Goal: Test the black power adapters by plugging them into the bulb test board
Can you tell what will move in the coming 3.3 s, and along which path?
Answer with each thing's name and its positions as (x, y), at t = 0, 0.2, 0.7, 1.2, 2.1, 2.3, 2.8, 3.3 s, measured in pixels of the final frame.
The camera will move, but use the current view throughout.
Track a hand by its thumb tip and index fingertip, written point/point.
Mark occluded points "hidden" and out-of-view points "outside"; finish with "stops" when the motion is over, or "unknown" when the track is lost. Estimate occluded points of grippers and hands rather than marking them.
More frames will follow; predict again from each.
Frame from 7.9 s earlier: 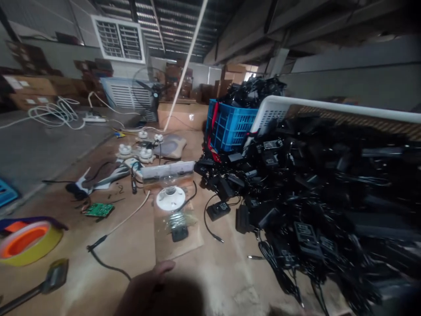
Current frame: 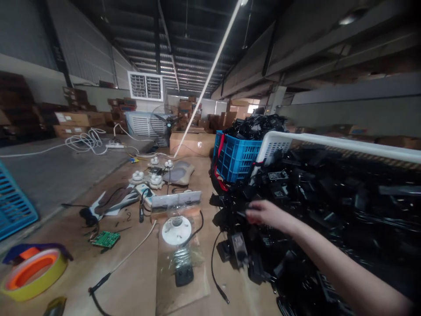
black power adapter: (239, 246) (241, 210) (244, 256) (244, 256) (223, 284) (219, 282) (200, 284) (194, 285)
right hand: (243, 211)/(250, 214) (247, 213)/(248, 215) outside unknown

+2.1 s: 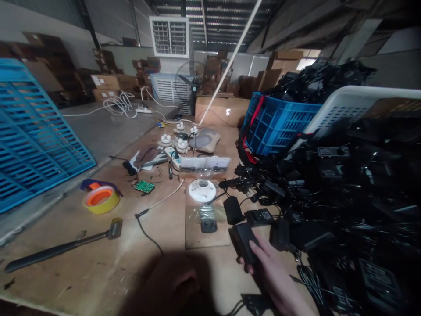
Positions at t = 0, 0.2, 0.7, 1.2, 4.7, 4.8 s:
black power adapter: (245, 241) (240, 238) (224, 236) (218, 235) hidden hidden
black power adapter: (233, 210) (233, 210) (233, 210) (233, 210) (245, 207) (245, 210)
left hand: (192, 282)/(195, 289) (195, 285)/(195, 290) (196, 289)/(202, 289) (202, 287)/(203, 277) (198, 284)/(200, 271) (197, 282)/(198, 267)
right hand: (253, 238)/(248, 228) (245, 238)/(244, 228) (219, 236)/(233, 216) (213, 238)/(226, 216) (262, 266)/(260, 272) (268, 275)/(266, 269)

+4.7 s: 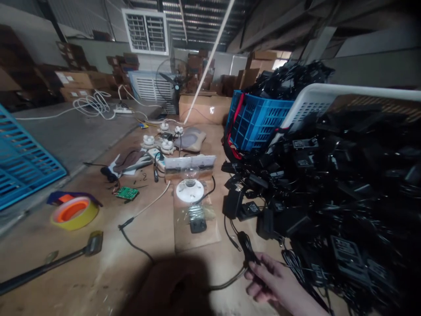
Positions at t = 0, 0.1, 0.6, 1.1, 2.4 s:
black power adapter: (232, 204) (232, 206) (232, 206) (232, 206) (208, 238)
left hand: (190, 289)/(192, 274) (189, 287)/(189, 270) (180, 280)/(185, 277) (195, 287)/(197, 271) (188, 276)/(196, 270)
right hand: (251, 259)/(250, 265) (256, 267)/(255, 261) (205, 296)/(197, 291) (197, 302)/(193, 303) (211, 229)/(203, 236)

